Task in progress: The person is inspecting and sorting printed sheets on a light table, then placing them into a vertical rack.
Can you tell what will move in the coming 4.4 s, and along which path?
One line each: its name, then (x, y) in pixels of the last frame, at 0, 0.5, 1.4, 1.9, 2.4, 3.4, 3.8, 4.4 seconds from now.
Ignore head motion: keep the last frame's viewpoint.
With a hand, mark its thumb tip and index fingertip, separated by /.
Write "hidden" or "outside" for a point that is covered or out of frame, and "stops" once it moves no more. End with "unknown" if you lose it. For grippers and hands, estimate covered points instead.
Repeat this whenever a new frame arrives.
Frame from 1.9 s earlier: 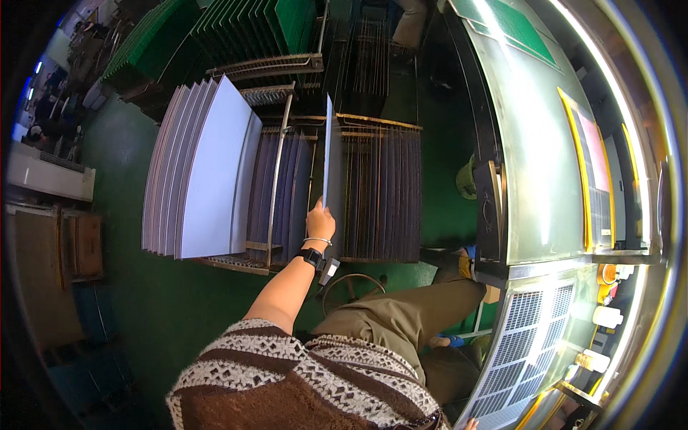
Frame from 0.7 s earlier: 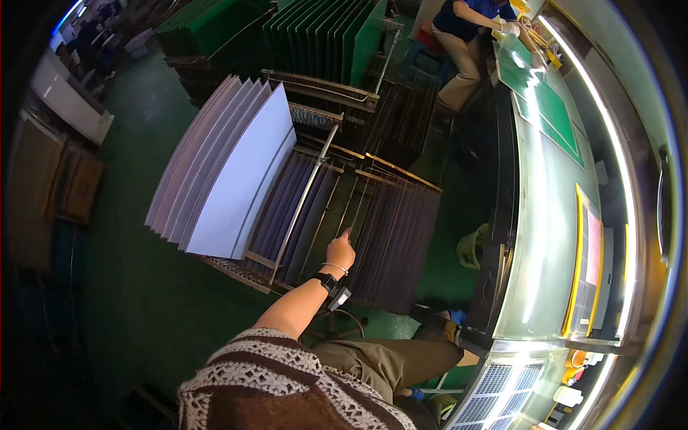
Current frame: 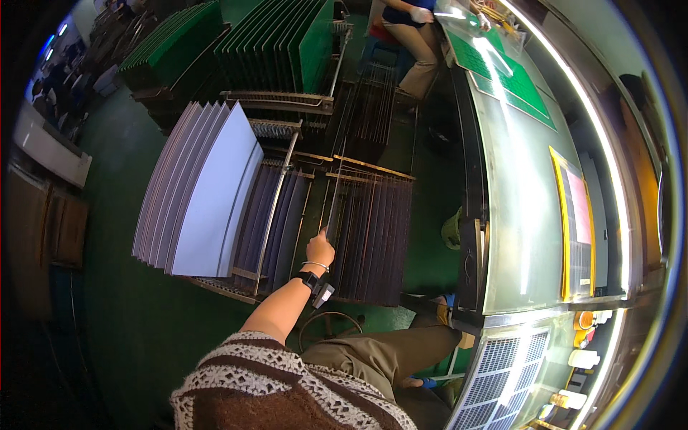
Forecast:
plain pale blue-gray panel: (332, 193) (332, 200) (332, 204) (330, 209) hidden hidden hidden hidden
sheet printed with black grid pattern: (501, 382) (501, 382) (501, 382) (501, 382) (515, 406) outside outside (513, 416)
left hand: (326, 240)/(327, 226) (318, 243)/(317, 232) (320, 249)/(319, 235) (325, 244)/(321, 227) (464, 323)/(445, 341) (476, 321)/(479, 318) (474, 319)/(478, 315) (466, 338)/(477, 335)
right hand: (452, 424)/(465, 418) outside outside outside/(483, 421) outside outside outside outside

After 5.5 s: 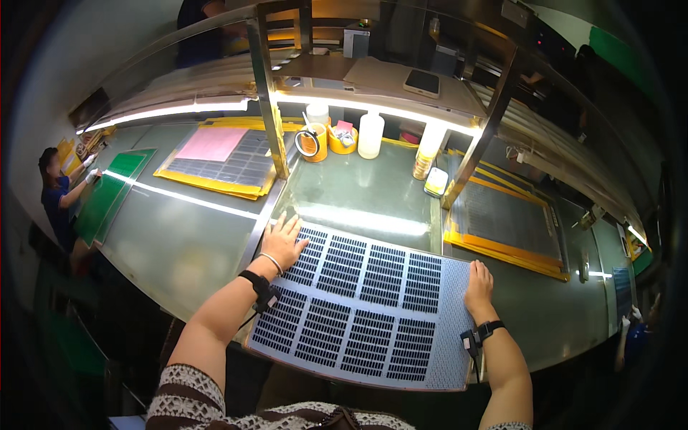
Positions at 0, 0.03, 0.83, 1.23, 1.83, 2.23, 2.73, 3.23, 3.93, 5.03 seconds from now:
sheet printed with black grid pattern: (360, 306) (361, 307) (357, 317) (342, 335) (386, 142) outside hidden hidden hidden hidden
plain pale blue-gray panel: outside outside outside outside outside outside outside outside outside (85, 353)
left hand: (306, 242)/(298, 221) (305, 242)/(297, 222) (304, 256)/(287, 232) (235, 363)/(222, 350) (129, 275)/(164, 252) (220, 345)/(227, 341) (198, 386)/(202, 384) outside outside unknown
right hand: (473, 279)/(473, 262) (472, 278)/(472, 262) (450, 401)/(454, 388) (449, 391)/(443, 381) (500, 341)/(497, 327) (330, 34)/(325, 23) (163, 191)/(168, 192) (294, 360)/(292, 355) (289, 353)/(284, 348) (187, 397)/(178, 367)

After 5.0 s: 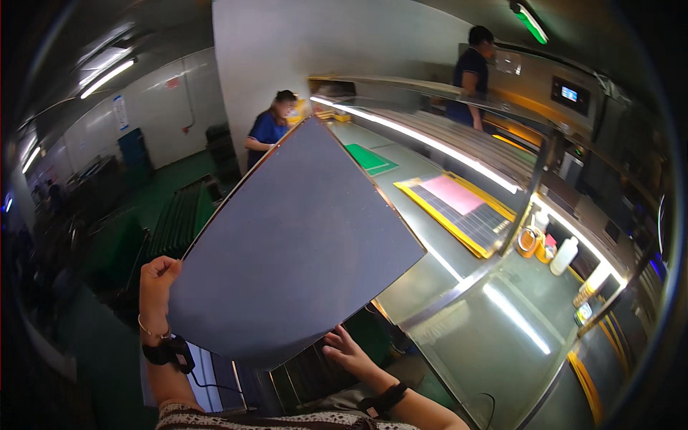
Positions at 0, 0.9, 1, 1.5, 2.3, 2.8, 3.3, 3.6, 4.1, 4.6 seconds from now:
plain pale blue-gray panel: (296, 247) (471, 322) (492, 308) (586, 246) (482, 351) (495, 360) (503, 371) (506, 372) (524, 347) (443, 321)
left hand: (178, 261)/(179, 270) (405, 265)/(402, 275) (414, 258)/(413, 271) (446, 240)/(469, 248) (394, 294)/(389, 288) (376, 336)/(371, 344) (376, 329)/(372, 336) (378, 323)/(375, 331) (378, 328)/(374, 330) (370, 385)/(359, 383)
right hand: (327, 346)/(333, 322) (455, 401)/(449, 402) (494, 392)/(491, 393) (623, 326)/(625, 303) outside outside outside outside outside (455, 405)/(457, 402)

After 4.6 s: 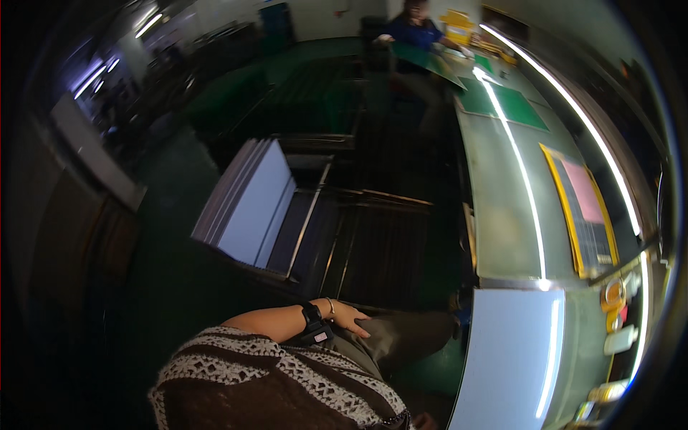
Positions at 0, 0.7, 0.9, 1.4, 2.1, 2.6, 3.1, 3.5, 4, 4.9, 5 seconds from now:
left hand: (369, 333)/(365, 322) (313, 277)/(295, 268) (306, 277)/(300, 274) (307, 274)/(305, 273) (302, 276)/(301, 274) (301, 278)/(297, 274) (304, 277)/(302, 274) (306, 277)/(302, 273) (310, 279)/(302, 273) (311, 275)/(300, 261) (313, 274)/(301, 260)
right hand: (419, 415)/(422, 414) (432, 401)/(443, 396) (435, 395)/(447, 388) (443, 378)/(451, 370) (433, 389)/(439, 384) (430, 393)/(435, 394) (435, 398)/(436, 397) (435, 399)/(438, 396) unknown

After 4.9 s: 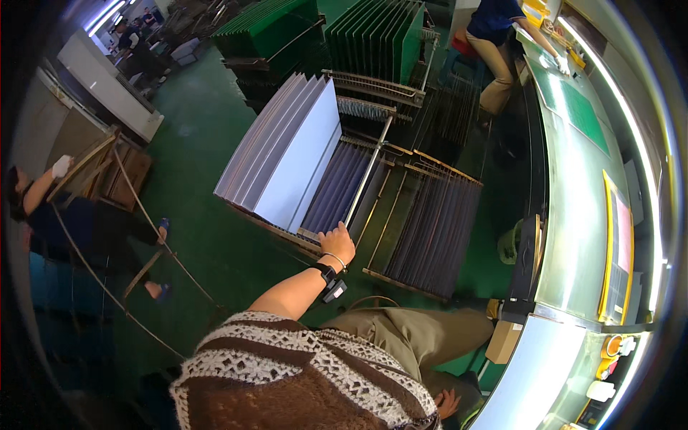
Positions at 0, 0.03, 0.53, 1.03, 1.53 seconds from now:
left hand: (349, 241)/(339, 222) (351, 240)/(340, 221) (347, 242)/(338, 225) (356, 245)/(346, 221) (423, 328)/(437, 295)

